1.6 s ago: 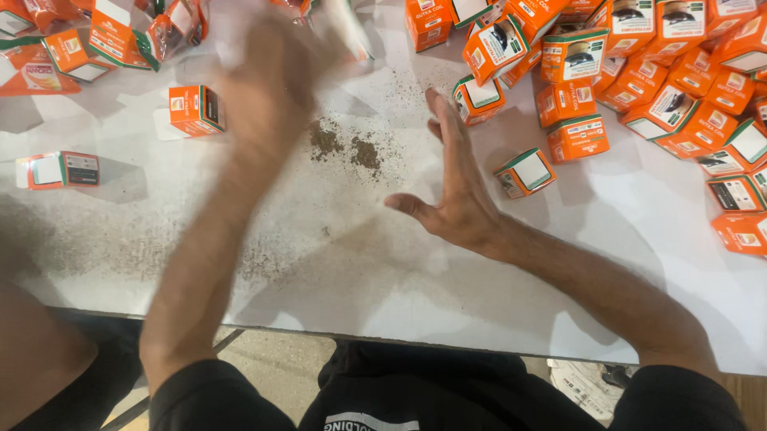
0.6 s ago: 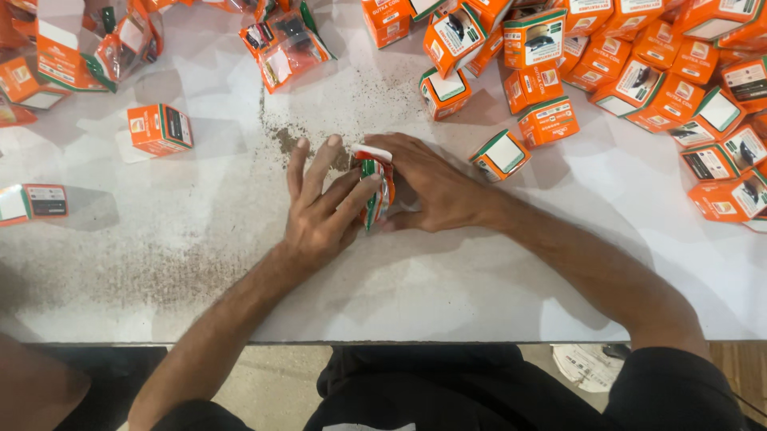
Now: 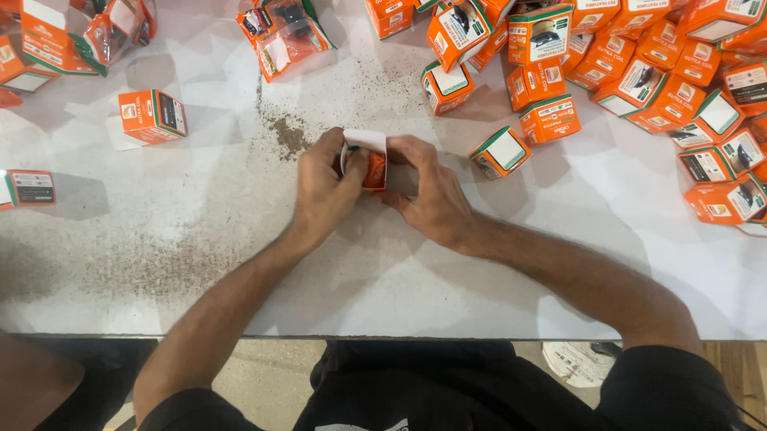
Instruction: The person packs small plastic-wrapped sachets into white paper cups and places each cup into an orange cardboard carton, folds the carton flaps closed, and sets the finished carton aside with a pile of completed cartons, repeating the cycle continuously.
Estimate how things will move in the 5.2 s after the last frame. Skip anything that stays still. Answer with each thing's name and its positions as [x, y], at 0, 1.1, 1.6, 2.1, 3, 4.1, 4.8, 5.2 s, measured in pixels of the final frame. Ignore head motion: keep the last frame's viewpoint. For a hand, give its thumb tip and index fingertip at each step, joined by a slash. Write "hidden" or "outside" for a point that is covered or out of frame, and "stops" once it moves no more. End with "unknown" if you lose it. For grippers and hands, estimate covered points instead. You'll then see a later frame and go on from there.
orange cardboard carton: hidden hidden hidden outside [384, 158] [367, 152] [372, 166] [374, 161]
orange and green plastic sachet: [283, 36] [283, 36] [283, 36] [291, 67] [308, 129] [360, 151] hidden hidden
left hand: [361, 155]/[356, 143] [372, 189]/[369, 176] [358, 189]/[367, 159] outside [307, 150]/[289, 115] [371, 152]/[359, 143] [377, 187]/[374, 154] [371, 173]/[362, 169]
right hand: [379, 198]/[389, 136] [386, 193]/[394, 162] [396, 178]/[387, 141] [402, 131]/[442, 71] [383, 184]/[388, 135] [387, 183]/[377, 143] [389, 182]/[394, 150] [390, 180]/[397, 151]

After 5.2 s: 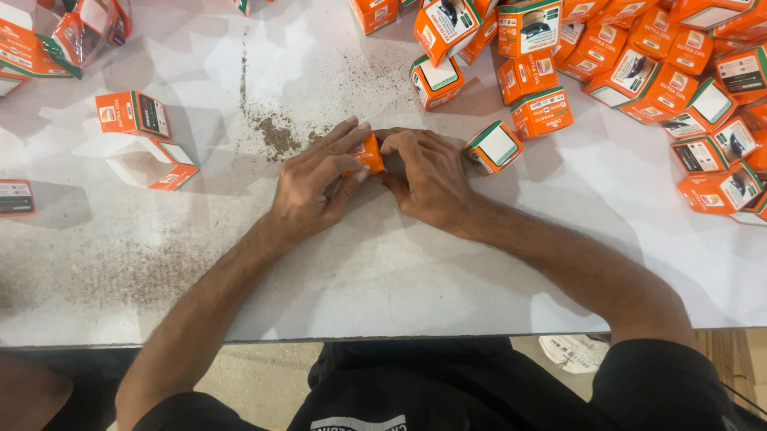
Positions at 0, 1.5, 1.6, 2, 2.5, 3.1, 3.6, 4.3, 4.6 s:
orange cardboard carton: [156, 164] [358, 147] [363, 145] [363, 154] [382, 159] [366, 146] [357, 146] [356, 154] [357, 156]
orange and green plastic sachet: hidden hidden [253, 0] [295, 108] [367, 168] [361, 156] [360, 153] [359, 161] hidden
right hand: [382, 176]/[388, 147] [364, 173]/[367, 123] [364, 173]/[367, 123] [362, 191]/[369, 138] [377, 178]/[373, 141] [371, 185]/[373, 138] [367, 203]/[388, 126] [369, 178]/[364, 150] [370, 178]/[377, 158]

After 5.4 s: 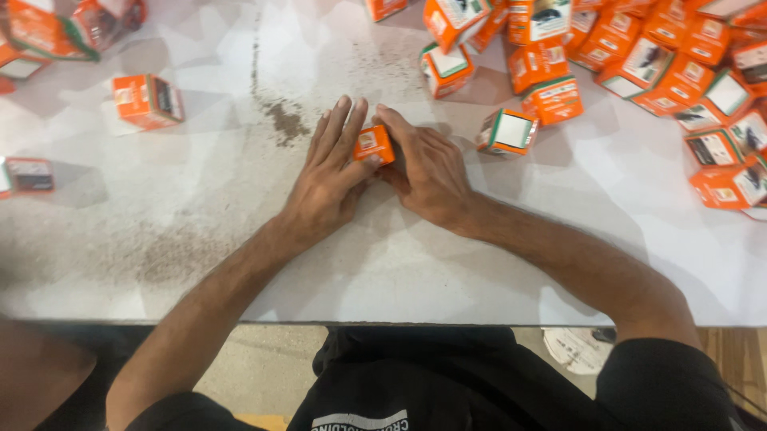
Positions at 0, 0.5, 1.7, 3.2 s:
orange cardboard carton: [373, 146] outside outside outside
orange cardboard carton: [42, 26] hidden [381, 143] [365, 136]
orange and green plastic sachet: [108, 18] [108, 18] [325, 161] hidden
left hand: [369, 181]/[372, 164] [109, 62]/[55, 7] [345, 150]/[321, 142] [354, 126]/[359, 126]
right hand: [379, 171]/[382, 109] [433, 87]/[488, 14] [380, 171]/[385, 121] [378, 163]/[372, 131]

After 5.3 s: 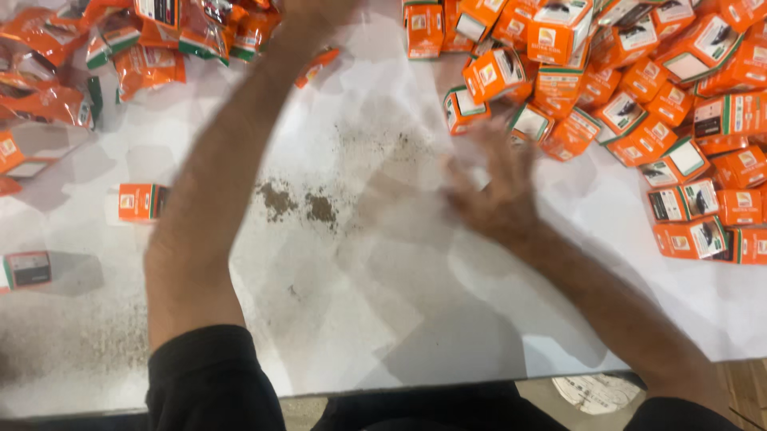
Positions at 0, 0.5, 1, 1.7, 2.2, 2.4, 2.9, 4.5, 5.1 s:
orange cardboard carton: hidden hidden hidden [398, 190] [408, 206] [391, 197] [377, 200] [505, 66] hidden
orange and green plastic sachet: [316, 66] [316, 66] [316, 66] [361, 150] [392, 223] [387, 204] [371, 205] hidden hidden
orange and green plastic sachet: hidden hidden [264, 130] [264, 130] [264, 130] [264, 130] [264, 130] [264, 130] [316, 147]
right hand: [445, 181]/[451, 145] [426, 199]/[419, 171] [396, 210]/[423, 140] [397, 221]/[401, 179] [398, 228]/[394, 190] [396, 229]/[394, 187] [389, 230]/[382, 195] [441, 158]/[502, 102] [386, 229]/[385, 182]

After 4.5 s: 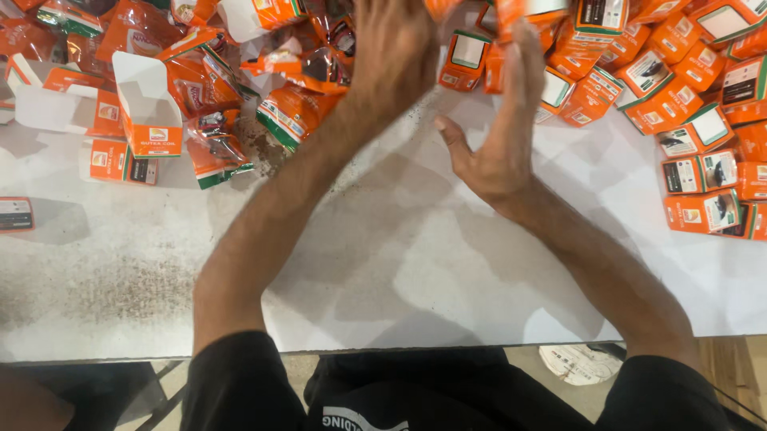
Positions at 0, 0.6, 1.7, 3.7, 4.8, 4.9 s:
orange cardboard carton: hidden [378, 164] [371, 165] [480, 33] hidden hidden
orange and green plastic sachet: [294, 114] [316, 98] [368, 168] hidden hidden hidden
orange cardboard carton: hidden hidden hidden hidden [389, 196] [383, 180]
orange and green plastic sachet: hidden hidden [358, 99] [358, 99] [380, 195] [381, 180]
right hand: [449, 118]/[520, 53] [386, 192]/[388, 141] [385, 201]/[390, 147] [412, 145]/[476, 63] [401, 206]/[386, 166] [398, 210]/[391, 165]

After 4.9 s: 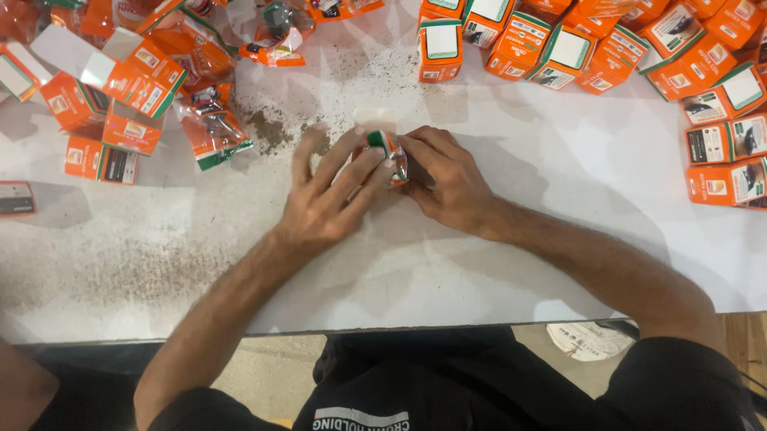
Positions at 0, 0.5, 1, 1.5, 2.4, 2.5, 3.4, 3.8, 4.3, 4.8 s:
orange cardboard carton: [139, 75] [139, 75] [139, 75] [139, 75] [139, 75] [140, 70] [373, 176] [379, 165] [365, 165] [366, 165]
orange and green plastic sachet: [213, 125] [213, 125] [213, 125] [213, 125] [213, 125] [213, 125] [259, 126] [377, 168] [372, 169] [367, 172]
left hand: [375, 185]/[381, 169] [376, 159]/[377, 144] [364, 143]/[378, 142] [381, 176]/[381, 155] [205, 122]/[162, 84] [171, 117]/[117, 75] [261, 135]/[255, 109] [371, 184]/[374, 170] [372, 162]/[373, 153] [349, 156]/[358, 155]
right hand: [402, 188]/[394, 140] [390, 190]/[399, 132] [400, 180]/[381, 144] [400, 179]/[405, 142] [406, 170]/[396, 165] [401, 175]/[400, 167] [385, 198]/[383, 148] [385, 203]/[389, 152] [380, 200]/[391, 139] [383, 193]/[372, 156]

